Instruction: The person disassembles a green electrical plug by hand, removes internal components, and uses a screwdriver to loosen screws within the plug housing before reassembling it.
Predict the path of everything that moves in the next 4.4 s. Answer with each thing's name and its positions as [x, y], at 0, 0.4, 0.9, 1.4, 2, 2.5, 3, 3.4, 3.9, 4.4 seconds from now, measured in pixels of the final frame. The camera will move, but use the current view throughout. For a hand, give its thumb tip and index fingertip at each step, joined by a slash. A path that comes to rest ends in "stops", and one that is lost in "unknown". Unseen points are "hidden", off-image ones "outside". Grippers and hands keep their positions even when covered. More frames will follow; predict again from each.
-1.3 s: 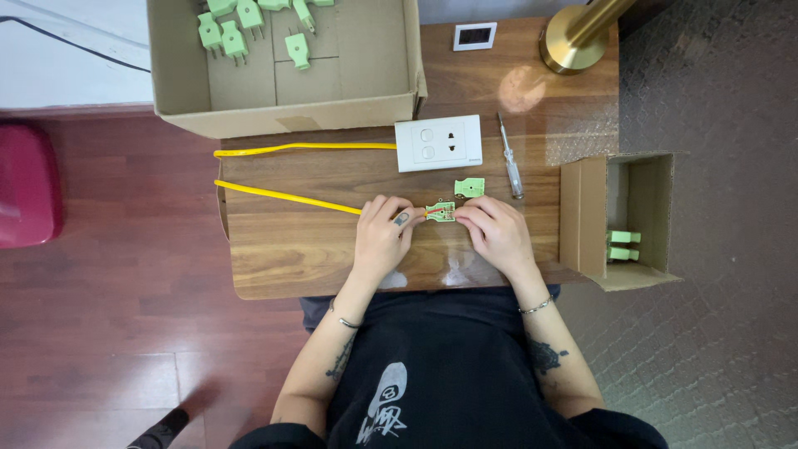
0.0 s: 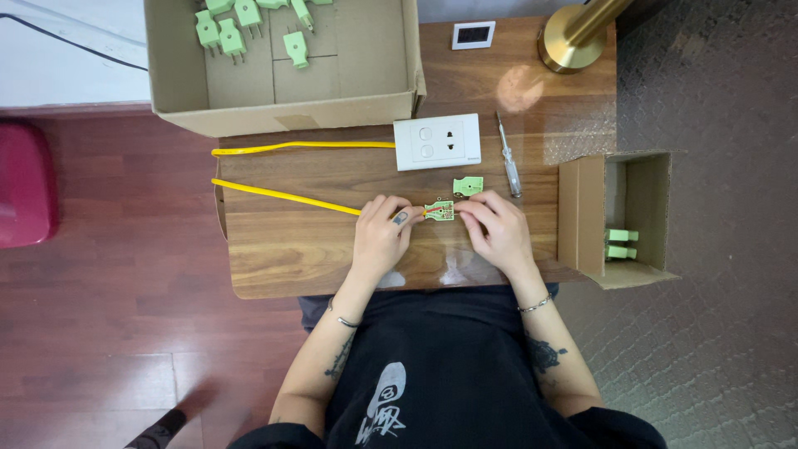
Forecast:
right hand: [463, 212]/[456, 208] [465, 205]/[460, 201] [467, 203]/[466, 201] [469, 203]/[469, 204] [463, 206]/[458, 208] [461, 206]/[457, 206] [452, 212]/[452, 206] [450, 215]/[451, 206] [457, 210]/[456, 203] [473, 196]/[465, 187]

